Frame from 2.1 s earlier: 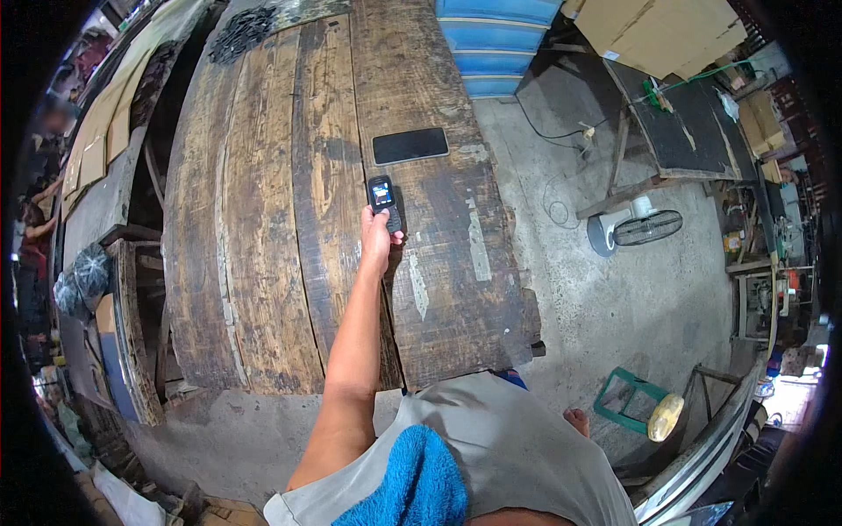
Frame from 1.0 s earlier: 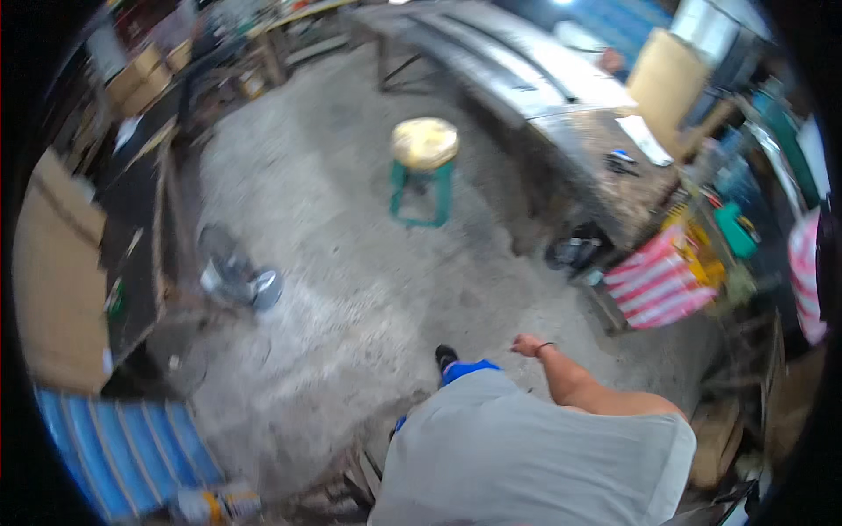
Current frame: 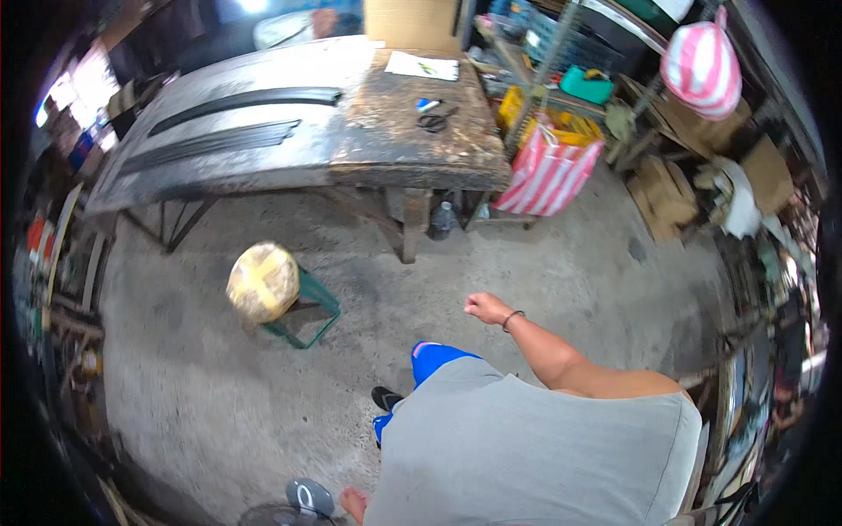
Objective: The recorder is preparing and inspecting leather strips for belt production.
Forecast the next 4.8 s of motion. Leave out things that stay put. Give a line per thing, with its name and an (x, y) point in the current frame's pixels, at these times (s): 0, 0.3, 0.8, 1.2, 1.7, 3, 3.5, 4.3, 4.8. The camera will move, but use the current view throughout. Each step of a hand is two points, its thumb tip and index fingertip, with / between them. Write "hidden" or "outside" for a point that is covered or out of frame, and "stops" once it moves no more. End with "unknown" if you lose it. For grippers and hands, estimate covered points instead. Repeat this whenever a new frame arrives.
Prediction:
left hand: (351, 483)/(354, 487) (283, 456)/(289, 457) (277, 334)/(278, 339) (302, 246)/(300, 252) (304, 196)/(301, 197) (281, 181)/(282, 187) (269, 148)/(266, 160) (389, 21)/(410, 8) (406, 16)/(429, 7)
right hand: (465, 311)/(470, 310) (466, 294)/(469, 293) (485, 164)/(486, 166) (366, 78)/(356, 62) outside/(301, 13) outside (492, 137)/(493, 138) (498, 149)/(503, 151) (513, 159)/(516, 161)

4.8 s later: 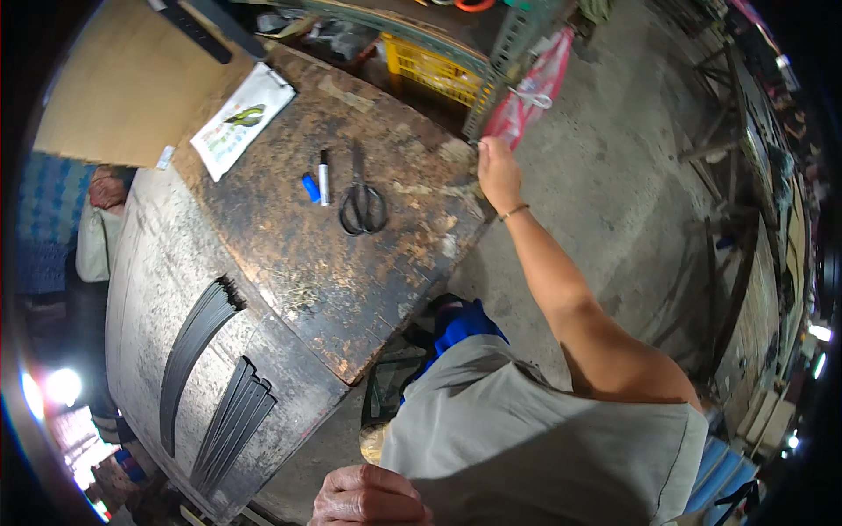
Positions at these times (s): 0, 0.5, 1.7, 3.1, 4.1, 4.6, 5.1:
black leather belt strip: hidden hidden hidden (174, 410) (213, 440) (263, 499) (260, 476)
small green-tipped edge trimming tool: hidden (562, 347) (558, 283) hidden hidden hidden hidden
left hand: outside outside/(594, 473) outside (215, 392)/(206, 387) (214, 385)/(198, 381) (317, 441)/(296, 434) (294, 426)/(278, 423)
right hand: (482, 146)/(485, 142) (563, 343)/(567, 343) (561, 280)/(558, 281) (516, 295)/(513, 293) (518, 319)/(522, 312) (523, 290)/(522, 287) (540, 341)/(540, 343)

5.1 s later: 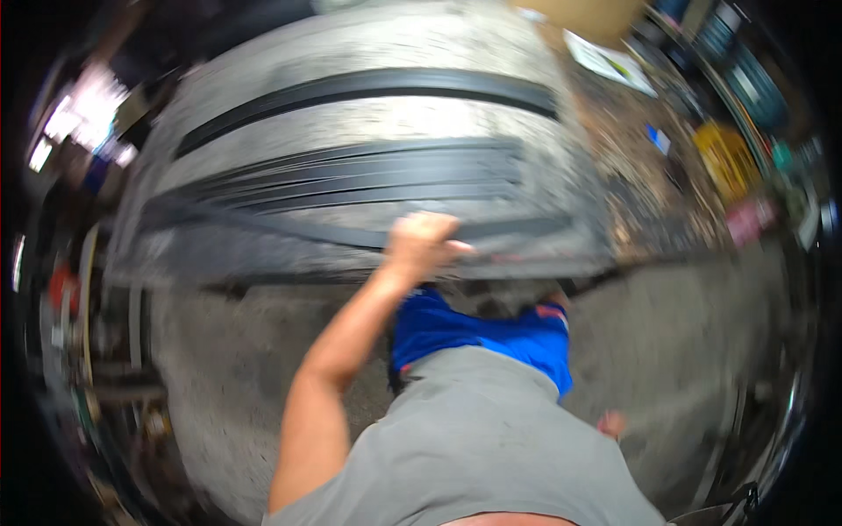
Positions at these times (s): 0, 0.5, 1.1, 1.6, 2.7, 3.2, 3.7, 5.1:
black leather belt strip: (349, 238) (372, 224) (372, 225) (368, 202) (385, 208) stops
left hand: (462, 252)/(446, 230) (460, 249)/(459, 220) (466, 234)/(464, 214) (459, 182)/(452, 172) (507, 358)/(542, 335) (521, 315)/(540, 289) (494, 348)/(496, 336) (536, 211)/(541, 190)
right hand: (619, 415)/(618, 418) (625, 420)/(622, 419) (608, 428)/(607, 428) (612, 416)/(611, 415) (606, 418)/(604, 419) (602, 431)/(601, 430) (602, 425)/(602, 425) (598, 438)/(595, 439)

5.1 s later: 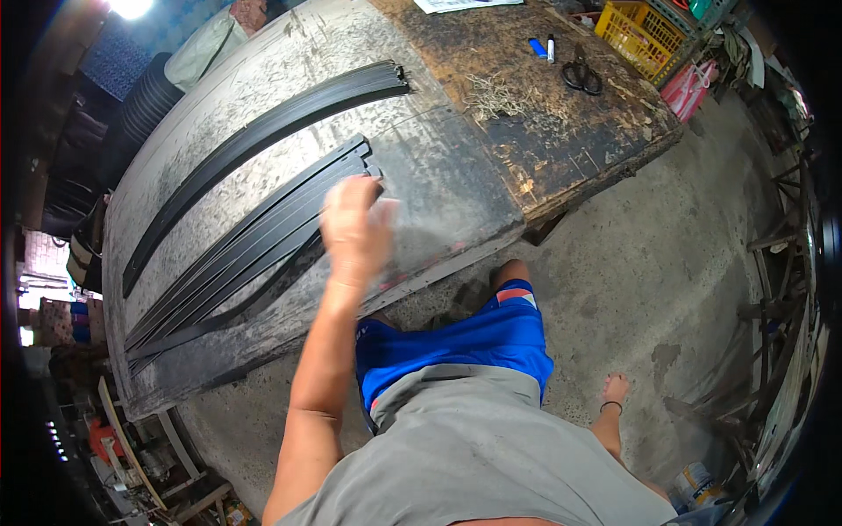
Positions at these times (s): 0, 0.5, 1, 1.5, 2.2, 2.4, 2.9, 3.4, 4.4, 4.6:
black leather belt strip: (272, 285) (252, 302) stops
small green-tipped edge trimming tool: hidden hidden (578, 182) (402, 217) (395, 236) (391, 238) (390, 241) (405, 228) (384, 226) (384, 227)
left hand: (402, 215)/(392, 193) (336, 249)/(333, 243) (366, 247)/(364, 241) (384, 246)/(381, 240) (378, 245)/(376, 243) (377, 245)/(375, 244) (377, 244)/(376, 244) (381, 265)/(371, 269) (374, 229)/(369, 230) (374, 229)/(369, 231)
right hand: (612, 374)/(609, 376) (628, 356)/(622, 359) (586, 198)/(591, 186) (399, 213)/(408, 213) (398, 229)/(408, 229) (397, 235)/(405, 233) (397, 238)/(404, 236) (401, 217)/(409, 219) (392, 222)/(402, 221) (391, 223)/(401, 223)

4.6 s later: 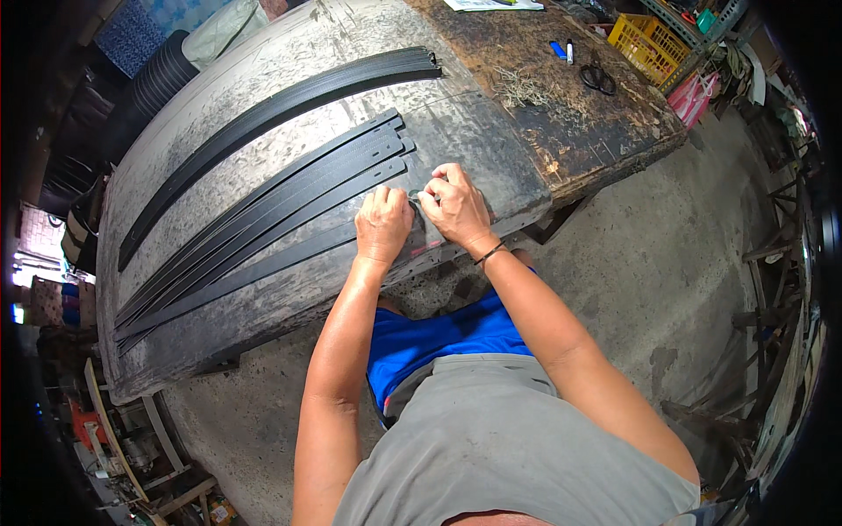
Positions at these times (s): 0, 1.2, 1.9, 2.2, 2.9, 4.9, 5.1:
black leather belt strip: (270, 264) (272, 264) (268, 266) (266, 289) stops
small green-tipped edge trimming tool: (416, 197) (428, 184) (441, 178) (430, 194) (419, 210) (418, 210) (424, 204)
left hand: (404, 200)/(400, 201) (448, 288)/(448, 281) (392, 212)/(384, 202) (398, 223)/(389, 221) stops
right hand: (423, 194)/(433, 195) (432, 183)/(439, 185) (439, 177)/(446, 181) (433, 189)/(440, 191) (427, 208)/(431, 204) (426, 209)/(431, 205) unknown

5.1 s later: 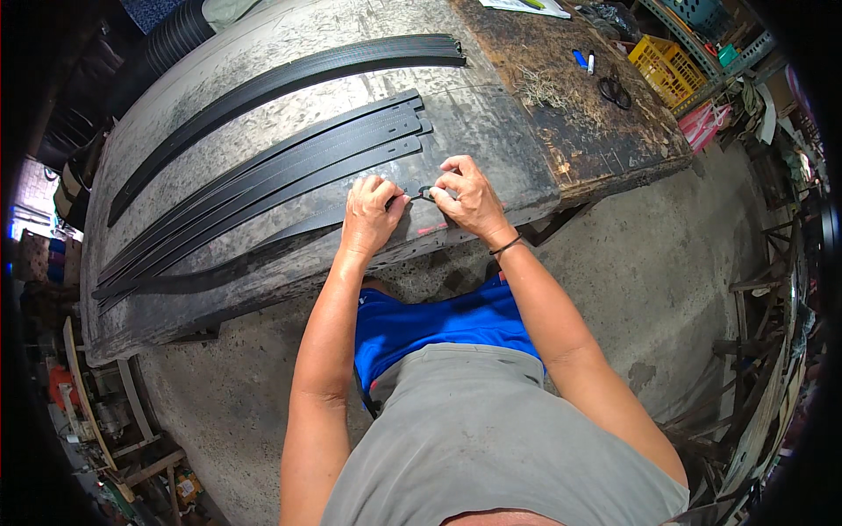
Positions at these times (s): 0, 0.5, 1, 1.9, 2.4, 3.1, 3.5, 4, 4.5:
small green-tipped edge trimming tool: (434, 186) (449, 172) (460, 166) (442, 164) (420, 179) (419, 180) (424, 176) stops
left hand: (403, 200)/(397, 195) (413, 210)/(409, 194) (427, 226)/(419, 193) (405, 184)/(404, 181) (404, 179)/(403, 180) (404, 181)/(403, 181) (401, 183)/(398, 183) (412, 225)/(395, 232) (412, 219)/(403, 208)

